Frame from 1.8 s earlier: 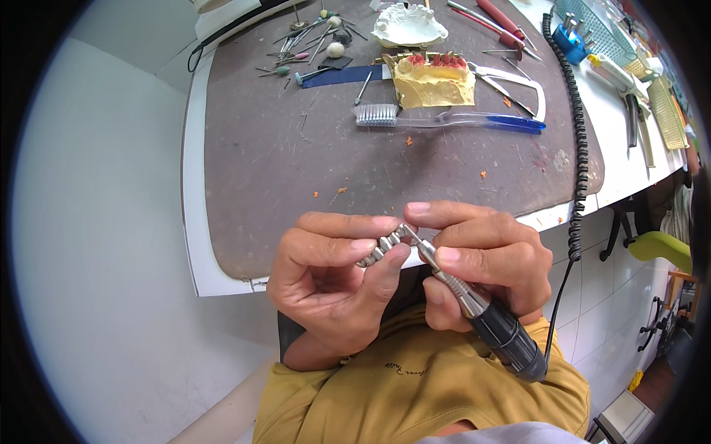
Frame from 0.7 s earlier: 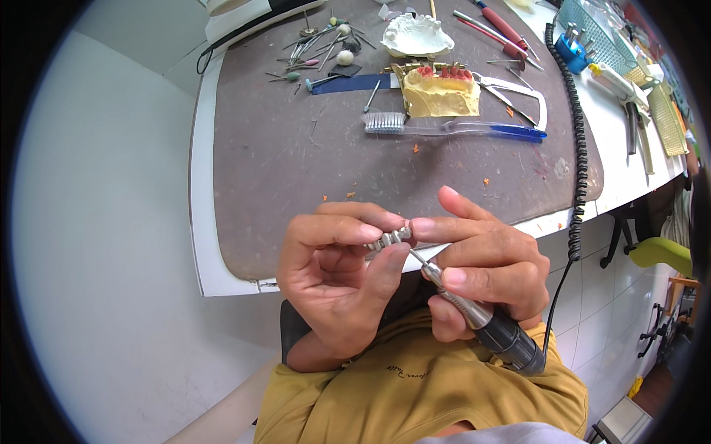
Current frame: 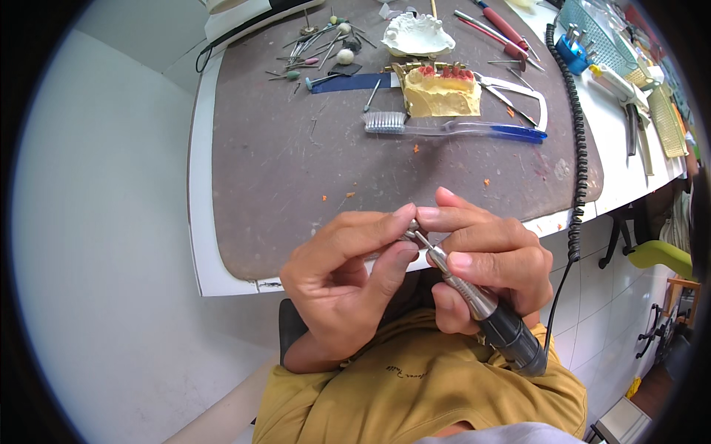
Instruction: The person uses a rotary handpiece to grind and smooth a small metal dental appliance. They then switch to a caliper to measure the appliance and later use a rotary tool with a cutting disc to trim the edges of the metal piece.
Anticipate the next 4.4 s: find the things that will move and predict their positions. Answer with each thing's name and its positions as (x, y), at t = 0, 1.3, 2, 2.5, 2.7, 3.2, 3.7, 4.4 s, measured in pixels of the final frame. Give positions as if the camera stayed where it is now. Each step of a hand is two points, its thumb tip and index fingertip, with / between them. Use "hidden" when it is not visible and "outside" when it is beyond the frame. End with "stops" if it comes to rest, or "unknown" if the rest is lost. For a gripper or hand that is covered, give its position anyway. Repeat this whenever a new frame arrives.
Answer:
left hand: (412, 251)/(399, 214) (408, 262)/(400, 226) (404, 262)/(400, 224) (406, 263)/(399, 224) (406, 264)/(399, 226) (405, 264)/(399, 226) stops
right hand: (425, 281)/(457, 251) (426, 284)/(465, 255) (418, 293)/(450, 253) stops

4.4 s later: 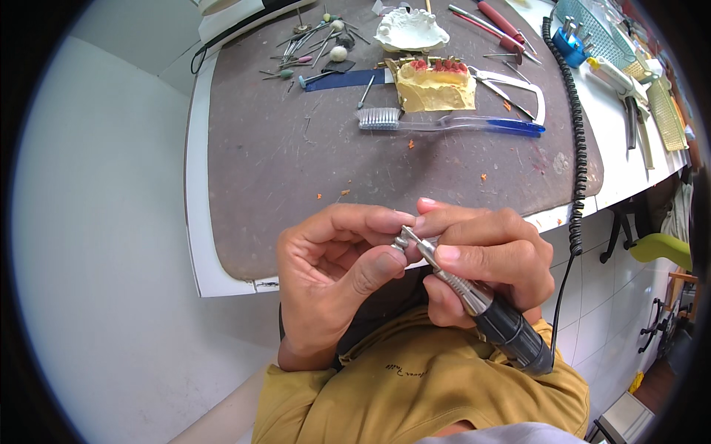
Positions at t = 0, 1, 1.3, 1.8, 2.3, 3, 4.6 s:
right hand: (414, 291)/(442, 246) (416, 293)/(443, 248) (416, 284)/(440, 253) (420, 291)/(451, 247) (421, 281)/(461, 247) (417, 289)/(443, 251) (409, 276)/(437, 257)

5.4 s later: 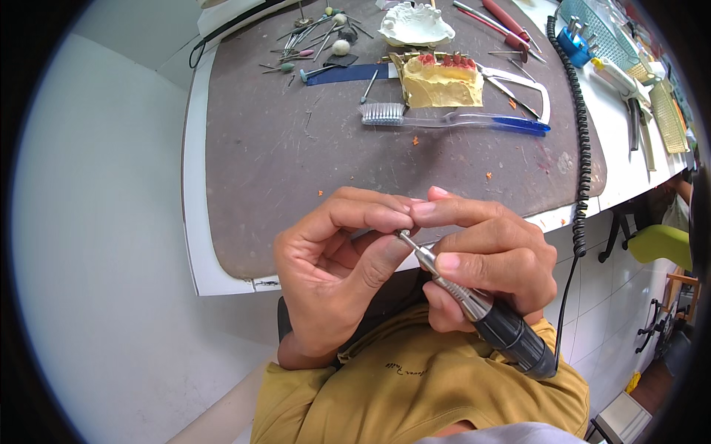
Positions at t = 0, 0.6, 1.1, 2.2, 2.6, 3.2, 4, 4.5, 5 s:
right hand: (413, 277)/(443, 258) (422, 286)/(451, 251) (414, 296)/(446, 253) (412, 277)/(438, 258) (421, 293)/(452, 254) (416, 298)/(448, 254) (415, 300)/(447, 257) (416, 289)/(440, 258) (424, 285)/(460, 250)

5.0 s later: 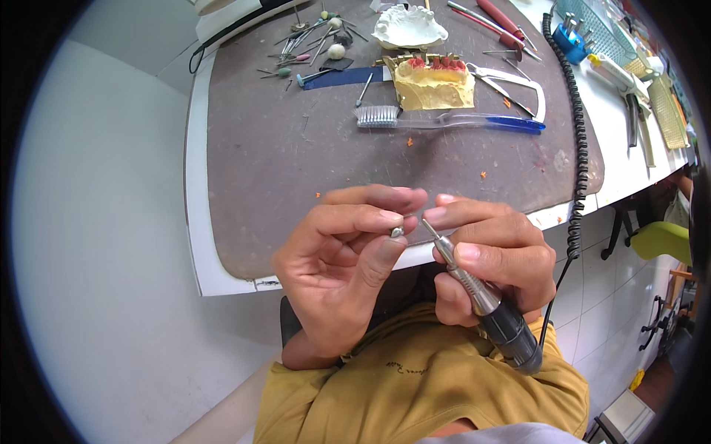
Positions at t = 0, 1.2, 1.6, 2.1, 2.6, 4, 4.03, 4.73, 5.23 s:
black and silver rotary handpiece: (492, 309) (482, 309) (482, 307) (487, 305) (479, 309) stops
small metal dental appliance: (397, 231) (402, 230) (402, 230) (399, 213) (397, 217) (399, 217) (400, 217) (400, 225) (401, 227)
left hand: (403, 240)/(390, 217) (406, 245)/(398, 221) (408, 245)/(400, 221) (401, 236)/(398, 212) (397, 242)/(398, 215) (399, 244)/(398, 219) (400, 245)/(398, 219) (400, 244)/(402, 221) (402, 244)/(404, 221)
right hand: (418, 282)/(452, 249) (410, 276)/(438, 257) (411, 291)/(440, 251) (423, 281)/(448, 241) (414, 290)/(439, 249) stops

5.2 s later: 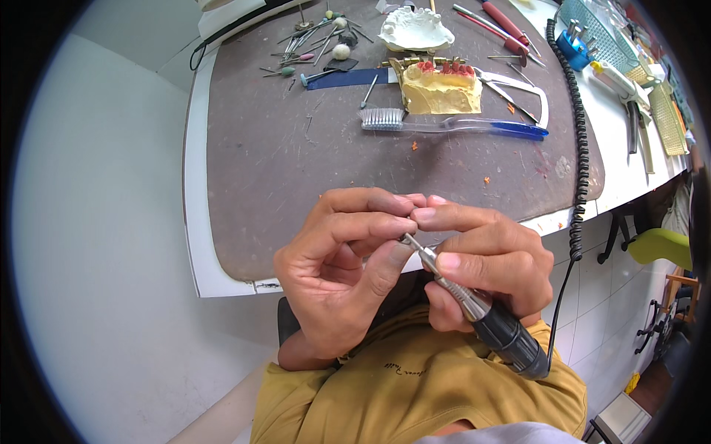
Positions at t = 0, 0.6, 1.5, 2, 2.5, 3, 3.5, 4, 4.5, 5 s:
small metal dental appliance: (405, 232) (404, 233) (403, 238) (404, 240) (406, 243) (403, 254) (399, 257) (392, 260) (389, 257) (387, 256)
left hand: (406, 249)/(409, 226) (404, 250)/(403, 227) (402, 251)/(401, 225) (407, 253)/(403, 229) (401, 250)/(403, 225) (392, 250)/(401, 229) (388, 249)/(401, 227) (383, 246)/(399, 230) (376, 233)/(399, 224) (373, 233)/(401, 220)
right hand: (415, 298)/(441, 256) (419, 295)/(445, 256) (421, 300)/(445, 263) (416, 276)/(446, 255) (416, 278)/(442, 257) (412, 277)/(439, 255) (413, 291)/(440, 256) (410, 287)/(435, 253) stops

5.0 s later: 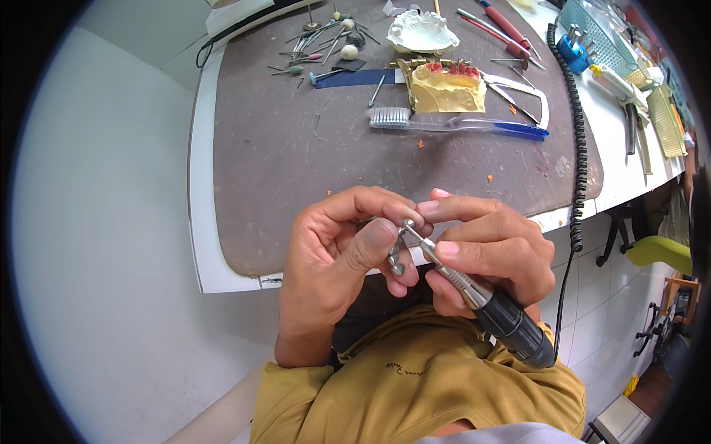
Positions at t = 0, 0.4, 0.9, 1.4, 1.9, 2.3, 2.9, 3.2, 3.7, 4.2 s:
left hand: (384, 224)/(409, 213) (381, 220)/(410, 210) (390, 224)/(412, 210) (397, 229)/(412, 213) (397, 235)/(408, 215) (393, 234)/(404, 215) (391, 232)/(406, 216) (395, 233)/(406, 217) stops

